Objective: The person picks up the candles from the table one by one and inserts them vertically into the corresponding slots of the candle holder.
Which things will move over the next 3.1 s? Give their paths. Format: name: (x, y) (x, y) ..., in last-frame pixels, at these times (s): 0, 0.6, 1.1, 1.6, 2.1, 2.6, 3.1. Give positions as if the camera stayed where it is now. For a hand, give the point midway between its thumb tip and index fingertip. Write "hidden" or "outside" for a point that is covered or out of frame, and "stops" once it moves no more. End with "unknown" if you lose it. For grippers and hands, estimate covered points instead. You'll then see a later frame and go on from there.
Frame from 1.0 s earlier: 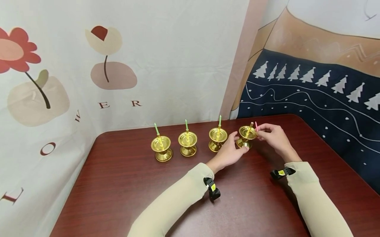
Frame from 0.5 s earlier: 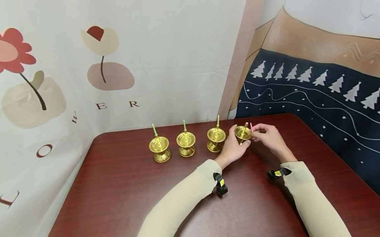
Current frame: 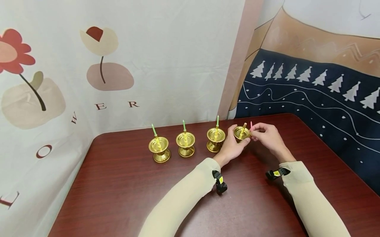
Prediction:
pink candle: (251, 126) (254, 117) (250, 119) (250, 119) stops
left hand: (238, 131) (238, 133) (238, 133) (238, 133) (238, 133) (238, 133) (236, 139)
right hand: (247, 132) (245, 120) (242, 122) stops

